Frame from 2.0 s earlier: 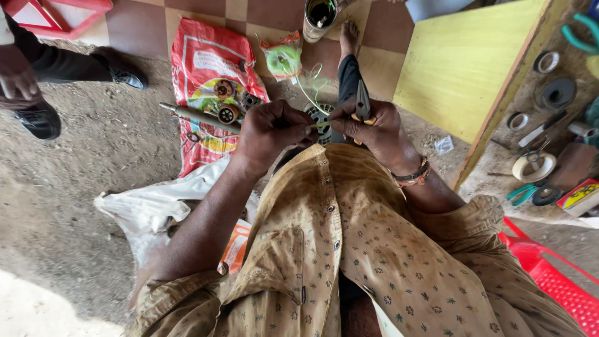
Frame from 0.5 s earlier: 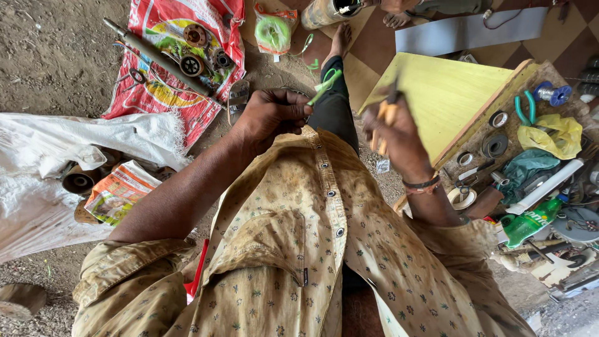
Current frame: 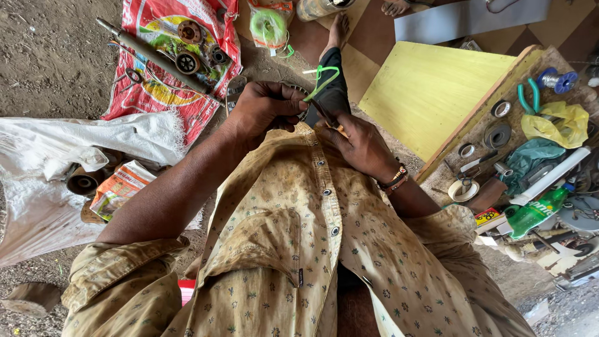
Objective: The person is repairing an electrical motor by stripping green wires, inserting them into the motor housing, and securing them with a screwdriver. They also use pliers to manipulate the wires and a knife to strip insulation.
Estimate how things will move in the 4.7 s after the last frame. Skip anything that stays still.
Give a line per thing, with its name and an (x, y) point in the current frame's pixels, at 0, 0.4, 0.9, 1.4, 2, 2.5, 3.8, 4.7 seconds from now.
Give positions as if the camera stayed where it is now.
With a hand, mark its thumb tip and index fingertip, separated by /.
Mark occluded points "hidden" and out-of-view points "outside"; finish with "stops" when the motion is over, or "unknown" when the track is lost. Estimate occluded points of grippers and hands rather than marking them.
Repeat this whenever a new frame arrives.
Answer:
orange-handled pliers: (329, 122) (330, 123) (342, 124) (357, 134) (384, 88) (321, 52) (323, 52) (306, 51)
length of green wire: (325, 82) (326, 88) (329, 92) (340, 102) (354, 40) (328, 7) (330, 14) (321, 21)
small pale-tipped hand tool: hidden hidden hidden hidden hidden (297, 64) (303, 53) (299, 31)
left hand: (302, 105)/(301, 103) (301, 113)/(302, 109) (303, 116)/(308, 110) (305, 122)/(298, 119) (290, 93)/(277, 89) (309, 87)/(304, 71) (310, 80)/(310, 64) (304, 56)/(304, 38)
right hand: (324, 133)/(328, 120) (330, 136)/(331, 112) (344, 138)/(342, 113) (355, 143)/(356, 119) (377, 104)/(381, 90) (321, 76)/(322, 51) (314, 78)/(313, 46) (317, 72)/(315, 55)

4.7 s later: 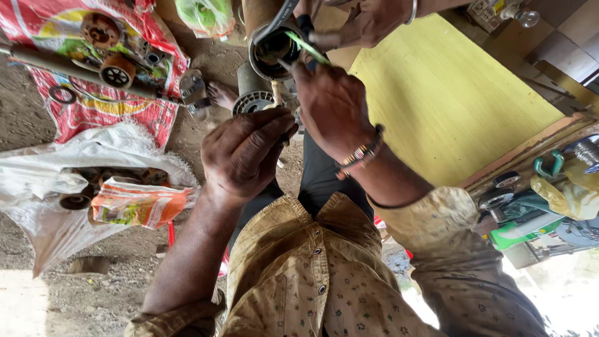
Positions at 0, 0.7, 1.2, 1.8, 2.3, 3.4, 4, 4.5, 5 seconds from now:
orange-handled pliers: (290, 68) (392, 148) (455, 197) stops
length of green wire: (307, 47) (294, 43) hidden hidden (286, 62) (258, 78) (250, 64) (226, 60) (208, 109)
cylindrical metal motor housing: (272, 36) (272, 36) (272, 36) (272, 36) (268, 48) hidden hidden (276, 28) (257, 27)
small pale-tipped hand tool: (278, 103) (286, 163) (361, 180) hidden hidden hidden hidden hidden hidden
left hand: (290, 134)/(287, 122) (299, 184)/(303, 178) (345, 173)/(346, 163) (261, 94)/(257, 92) (269, 43)/(261, 38) (266, 55)/(273, 49) (275, 45)/(279, 48) (279, 45)/(276, 47) (281, 116)/(280, 113)
right hand: (308, 93)/(302, 67) (474, 195)/(485, 192) (399, 186)/(424, 173) (458, 171)/(470, 167) (283, 48)/(290, 37) (286, 51)/(283, 50) unknown

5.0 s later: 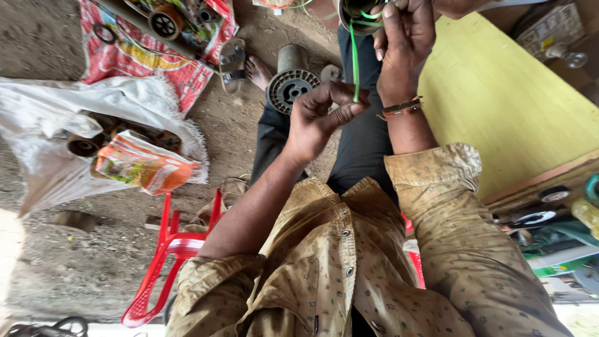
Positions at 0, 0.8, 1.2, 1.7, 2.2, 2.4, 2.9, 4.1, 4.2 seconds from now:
length of green wire: (355, 61) (351, 38) (340, 48) (353, 38) (362, 140) (351, 139) (365, 50) (348, 60) (347, 67)
left hand: (356, 106)/(355, 103) (346, 43)/(339, 33) (346, 47)/(351, 57) (331, 51)/(331, 47) (336, 44)/(335, 53) (333, 40)/(336, 49) (339, 45)/(338, 55) (309, 24)/(316, 34) (306, 27)/(318, 39)
right hand: (389, 9)/(389, 10) (369, 51)/(371, 52) (358, 64)/(358, 63) (366, 54)/(384, 38) (386, 266)/(384, 262) (373, 276)/(371, 270) (377, 89)/(375, 82) (377, 81)/(360, 106) (361, 108)/(358, 134)

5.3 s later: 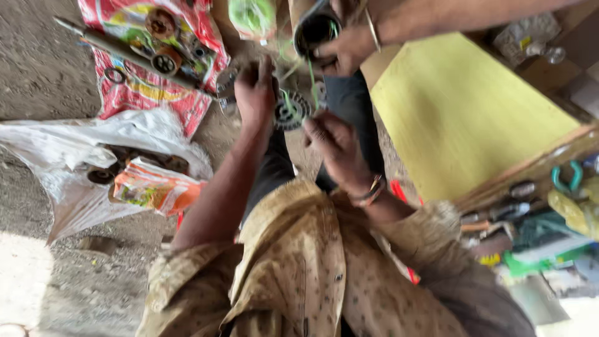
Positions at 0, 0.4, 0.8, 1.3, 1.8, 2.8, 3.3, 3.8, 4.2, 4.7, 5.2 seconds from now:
length of green wire: (309, 80) (332, 93) (308, 111) (307, 69) (305, 67) (307, 72) (315, 55) (323, 37) (317, 48) (325, 44) (326, 46)
left hand: (268, 53)/(272, 72) (305, 59)/(299, 60) (289, 43)/(293, 58) (283, 48)/(290, 64) (283, 48)/(289, 54) (279, 64)/(283, 69) (304, 45)/(305, 50) (315, 59)/(316, 51) (314, 50)/(312, 41) (313, 47)/(313, 51) (314, 50)/(314, 56)
right hand: (306, 124)/(308, 145) (353, 100)/(345, 98) (319, 88)/(316, 106) (313, 72)/(307, 79) (309, 77)/(307, 91) (302, 94)/(302, 92) (313, 78)/(303, 89) (318, 82)/(316, 73) (321, 46)/(319, 37) (335, 48)/(342, 35) (319, 77)/(317, 60)

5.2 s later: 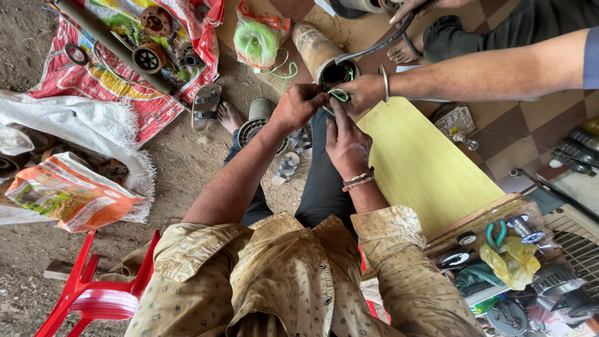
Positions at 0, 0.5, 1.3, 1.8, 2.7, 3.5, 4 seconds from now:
length of green wire: (338, 95) (310, 96) (326, 102) (327, 100) (329, 111) (268, 88) (278, 73)
metal scissors: hidden hidden hidden hidden hidden (436, 289) (418, 285)
left hand: (324, 95)/(320, 99) (286, 104)/(279, 106) (328, 123)/(322, 130) (328, 121)/(319, 131) (320, 106)/(320, 120) (240, 102)/(236, 104) (243, 101)/(243, 91)
right hand: (329, 117)/(332, 103) (356, 88)/(361, 94) (333, 93)/(345, 89) (330, 90)/(351, 77) (337, 84)/(343, 81) (356, 222)/(355, 223) (400, 289)/(407, 288)

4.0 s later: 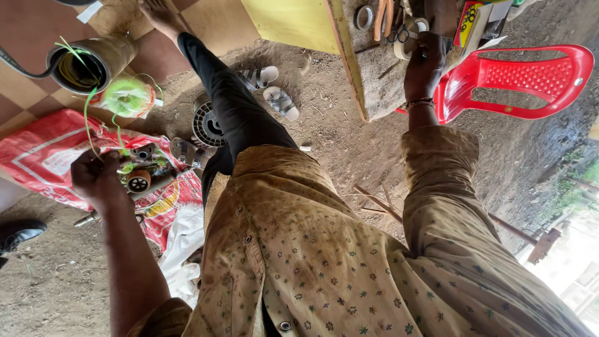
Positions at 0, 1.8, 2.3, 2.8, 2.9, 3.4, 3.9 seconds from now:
length of green wire: (87, 114) hidden hidden hidden (102, 100) (82, 91) hidden
metal scissors: (403, 24) (228, 115) (80, 123) (59, 103) (51, 99) (57, 99) hidden
right hand: (418, 44)/(418, 35) (289, 152)/(273, 141) (170, 159)/(149, 153) (131, 133)/(115, 138) (124, 130)/(106, 136) (139, 143)/(129, 139) (414, 46)/(429, 29)

